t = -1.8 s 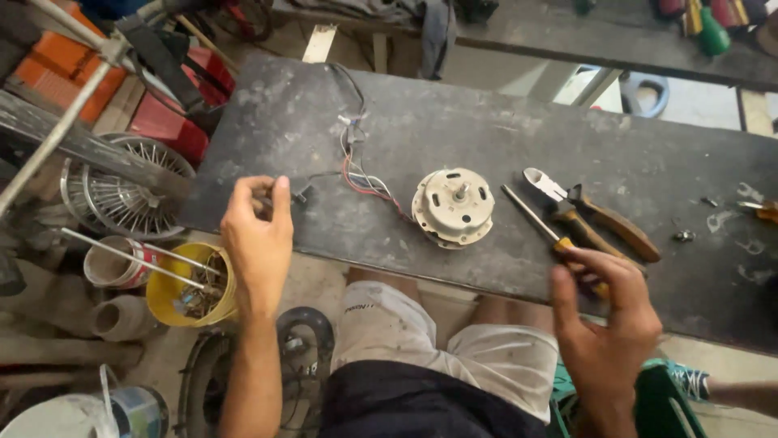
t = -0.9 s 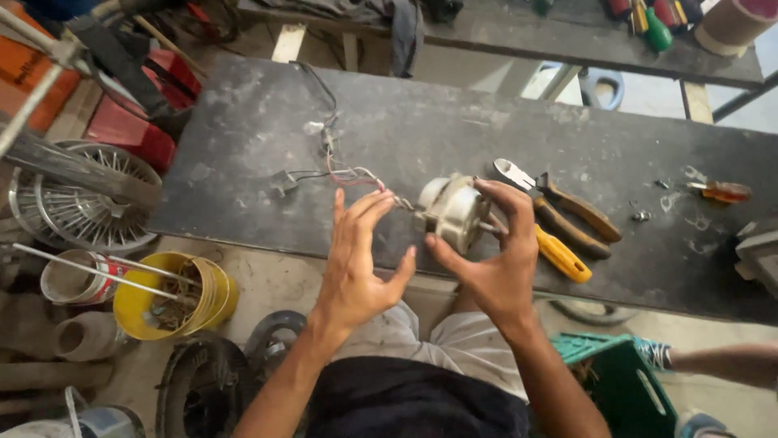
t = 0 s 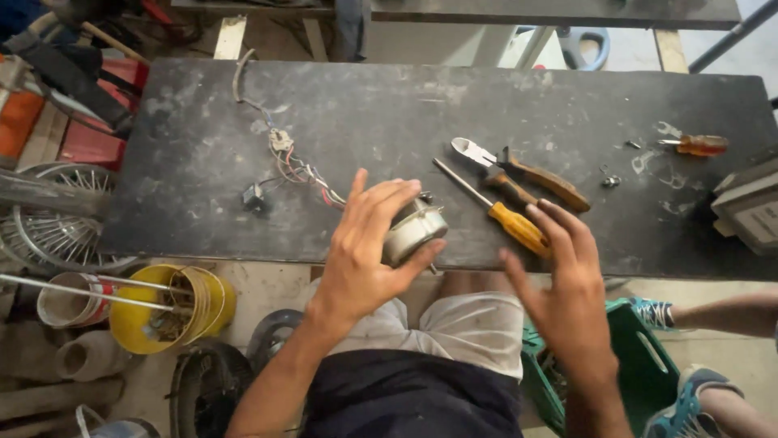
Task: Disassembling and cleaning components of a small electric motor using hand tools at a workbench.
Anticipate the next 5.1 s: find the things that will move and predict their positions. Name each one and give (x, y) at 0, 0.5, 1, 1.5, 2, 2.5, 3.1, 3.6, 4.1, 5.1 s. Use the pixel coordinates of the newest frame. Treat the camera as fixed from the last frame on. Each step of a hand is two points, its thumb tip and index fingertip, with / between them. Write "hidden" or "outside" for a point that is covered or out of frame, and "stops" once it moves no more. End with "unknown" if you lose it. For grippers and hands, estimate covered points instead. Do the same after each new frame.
small round metal electric motor with wires: (412, 231) (416, 220) (421, 236) (423, 242) (423, 241) (438, 244) (452, 250) (435, 227) (434, 226) (422, 226)
yellow-handled screwdriver: (498, 213) (501, 215) (503, 308) (499, 317) (494, 316) (515, 307) (536, 314) (583, 156) (569, 154) (569, 154)
left hand: (442, 243)/(417, 192) (455, 230)/(419, 166) (452, 237)/(433, 198) (452, 242)/(436, 204) (452, 240)/(436, 203) (458, 243)/(451, 201) (474, 254)/(469, 214) (468, 243)/(454, 199) (463, 236)/(451, 199) (458, 222)/(441, 193)
right hand: (501, 260)/(528, 209) (499, 232)/(513, 207) (501, 322)/(500, 290) (498, 330)/(498, 301) (499, 326)/(490, 299) (514, 320)/(496, 281) (544, 318)/(523, 290) (580, 173)/(586, 148) (603, 97)/(603, 91) outside

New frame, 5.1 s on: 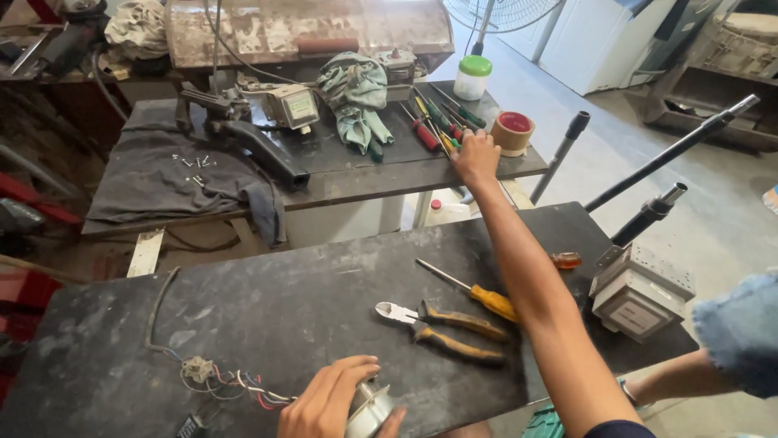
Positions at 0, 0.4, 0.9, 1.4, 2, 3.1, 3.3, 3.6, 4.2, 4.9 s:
bright green-handled screwdriver: (453, 144) (450, 140) (457, 147) (457, 147) (460, 151) outside outside outside outside (541, 320)
left hand: (400, 398)/(377, 371) (400, 399)/(374, 371) (399, 399)/(375, 372) (400, 398)/(373, 372) (398, 399)/(374, 372) (402, 418)/(382, 377) (401, 418)/(383, 374) (401, 416)/(383, 372) (400, 413)/(384, 367) (401, 409)/(381, 367)
right hand: (456, 149)/(465, 139) (444, 152)/(452, 141) (457, 154)/(466, 144) (458, 156)/(469, 149) (456, 163)/(471, 150) outside outside outside/(424, 437) outside/(455, 416) (535, 327)/(535, 306)

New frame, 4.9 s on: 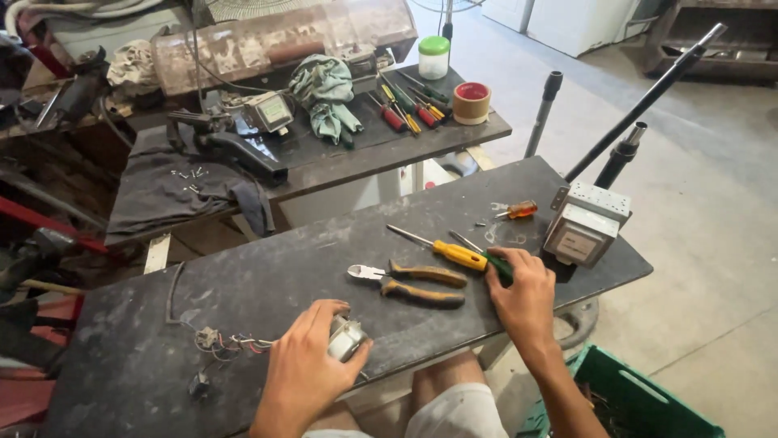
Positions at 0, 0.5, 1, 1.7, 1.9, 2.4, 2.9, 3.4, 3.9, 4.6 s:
small round metal electric motor with wires: (344, 339) (337, 334) (325, 332) (326, 344) (327, 346) (291, 342) (289, 336) (310, 346) (348, 336) (345, 331)
stubby orange-red screwdriver: (520, 211) (520, 211) (520, 211) (520, 211) (520, 211) (508, 202) (410, 304) (423, 317) (421, 323) (414, 323)
left hand: (367, 346)/(346, 314) (364, 345)/(349, 312) (355, 329)/(340, 300) (351, 347)/(330, 310) (348, 345)/(330, 310) (270, 351)/(277, 317) (272, 348)/(269, 314) (344, 356)/(293, 315) (384, 347)/(347, 305) (383, 353)/(337, 296)
right hand: (488, 270)/(489, 251) (487, 267)/(490, 249) (488, 266)/(491, 250) (519, 243)/(514, 232) (530, 197)/(511, 178) (509, 208)/(520, 197) (400, 327)/(402, 299) (406, 330)/(408, 312) (405, 332)/(408, 318) (396, 335)/(398, 310)

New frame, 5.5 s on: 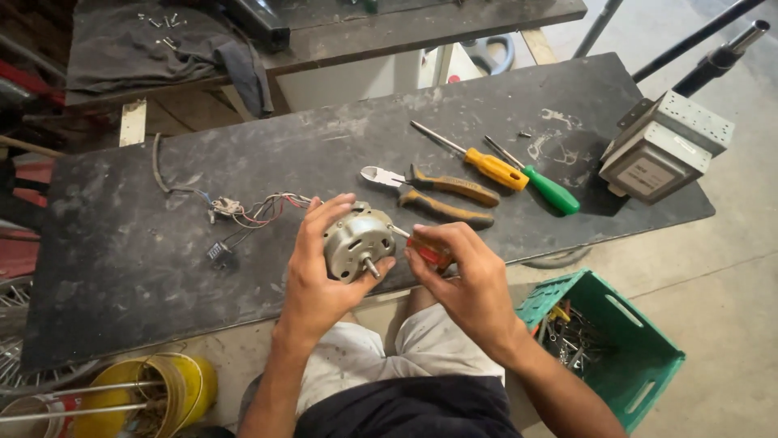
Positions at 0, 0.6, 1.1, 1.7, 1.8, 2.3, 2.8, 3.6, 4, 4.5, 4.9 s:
small round metal electric motor with wires: (359, 243) (354, 244) (350, 245) (345, 245) (344, 246) (343, 245) stops
stubby orange-red screwdriver: (428, 249) (423, 241) (371, 255) (358, 254) (358, 255) (358, 256) (357, 257) (345, 265) (347, 252) (342, 258) (328, 255)
left hand: (395, 261)/(348, 206) (387, 266)/(343, 207) (385, 266)/(345, 204) (378, 265)/(341, 205) (377, 265)/(341, 206) (377, 267)/(341, 207) (373, 266)/(337, 211) (369, 266)/(336, 212) (375, 273)/(337, 212) (376, 264)/(341, 207) (372, 262)/(340, 209)
right hand: (409, 252)/(415, 233) (415, 252)/(424, 221) (373, 264)/(389, 237) (359, 263)/(383, 238) (359, 263)/(383, 238) (359, 265)/(385, 240) (362, 271)/(384, 247) (354, 270)/(367, 258) (365, 258)/(369, 239) (355, 251)/(368, 236) (355, 243)/(349, 245)

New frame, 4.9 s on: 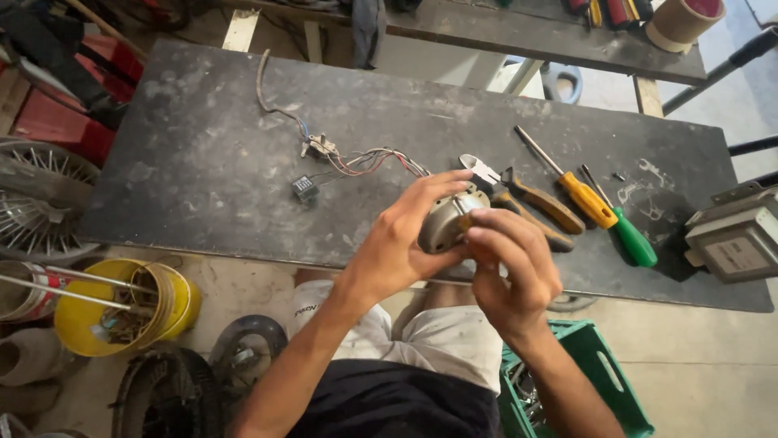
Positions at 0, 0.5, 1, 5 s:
small round metal electric motor with wires: (451, 219) (459, 227) (463, 235) (400, 249)
stubby orange-red screwdriver: (472, 226) (557, 226) (595, 243) (614, 174)
left hand: (476, 247)/(471, 186) (472, 252)/(467, 190) (473, 245)/(453, 207) (381, 248)/(387, 229)
right hand: (471, 223)/(474, 224) (537, 218)/(579, 220) (591, 239)/(604, 231) (645, 233)/(646, 229)

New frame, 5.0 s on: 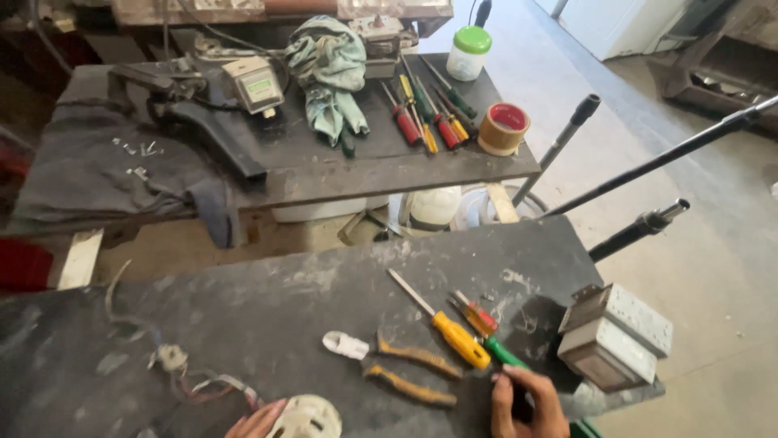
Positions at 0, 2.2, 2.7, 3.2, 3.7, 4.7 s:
small round metal electric motor with wires: (304, 422) hidden outside outside outside outside
long black-handled screwdriver: hidden hidden (490, 98) (393, 394) outside outside
right hand: (508, 375)/(507, 371) (470, 107)/(473, 109) (481, 75)/(492, 75) (419, 390)/(428, 386) outside outside

